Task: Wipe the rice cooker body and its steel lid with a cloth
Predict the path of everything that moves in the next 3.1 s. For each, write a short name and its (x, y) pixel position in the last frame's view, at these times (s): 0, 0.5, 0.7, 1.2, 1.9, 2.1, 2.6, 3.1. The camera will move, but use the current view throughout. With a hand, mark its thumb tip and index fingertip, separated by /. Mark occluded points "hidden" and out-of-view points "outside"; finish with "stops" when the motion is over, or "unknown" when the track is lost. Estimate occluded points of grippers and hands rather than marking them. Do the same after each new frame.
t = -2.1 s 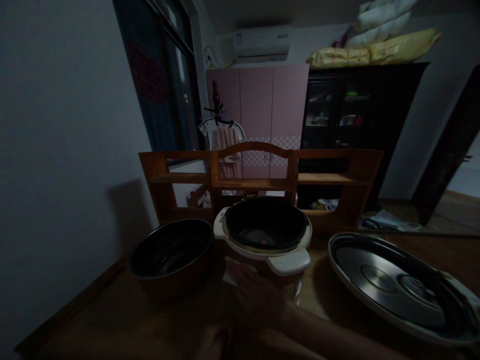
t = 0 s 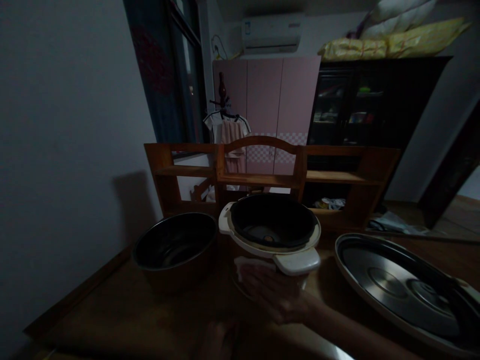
small white cloth: (247, 268) (244, 285) (253, 294) (252, 269) (257, 296) (266, 289) (250, 276) (267, 293)
left hand: (231, 328)/(241, 332) (227, 333)/(237, 325) (227, 332)/(237, 323) (234, 327)/(243, 335) (230, 327)/(241, 334) (230, 325)/(240, 335) (230, 326)/(238, 332) (233, 322)/(239, 336)
right hand: (264, 296)/(245, 284) (247, 314)/(239, 299) (262, 325)/(250, 312) (268, 290)/(249, 280) (268, 325)/(251, 309) (286, 312)/(266, 297) (256, 304)/(239, 287) (278, 321)/(259, 308)

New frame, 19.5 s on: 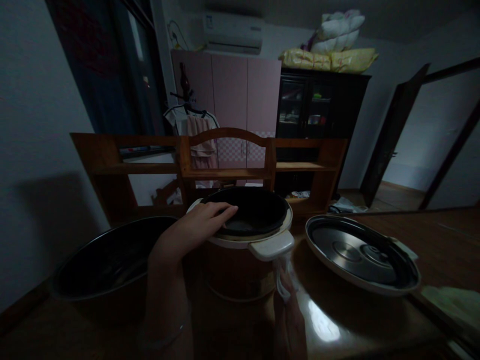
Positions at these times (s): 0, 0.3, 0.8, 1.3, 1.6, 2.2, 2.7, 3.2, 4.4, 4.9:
small white cloth: (284, 277) (284, 278) (289, 272) (280, 279) (295, 263) (278, 283) (288, 271) (280, 280) (301, 252) (297, 251)
right hand: (272, 291)/(276, 266) (279, 295)/(280, 266) (284, 285)/(282, 259) (279, 307)/(274, 275) (291, 283)/(289, 255) (276, 309)/(276, 278) (285, 285)/(283, 256) (278, 299)/(276, 269) (289, 262)/(291, 249) (278, 261)/(286, 246)

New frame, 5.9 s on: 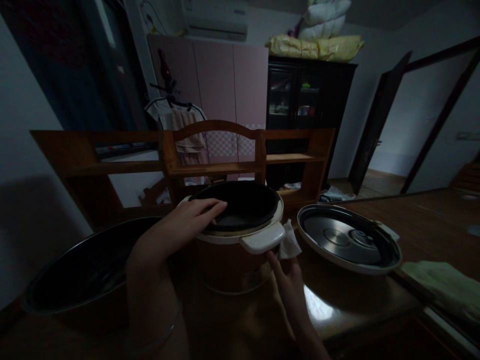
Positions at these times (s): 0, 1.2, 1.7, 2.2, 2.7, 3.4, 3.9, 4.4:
small white cloth: (289, 242) hidden (275, 265) (272, 268) (297, 275) (282, 271) (271, 268) (294, 280)

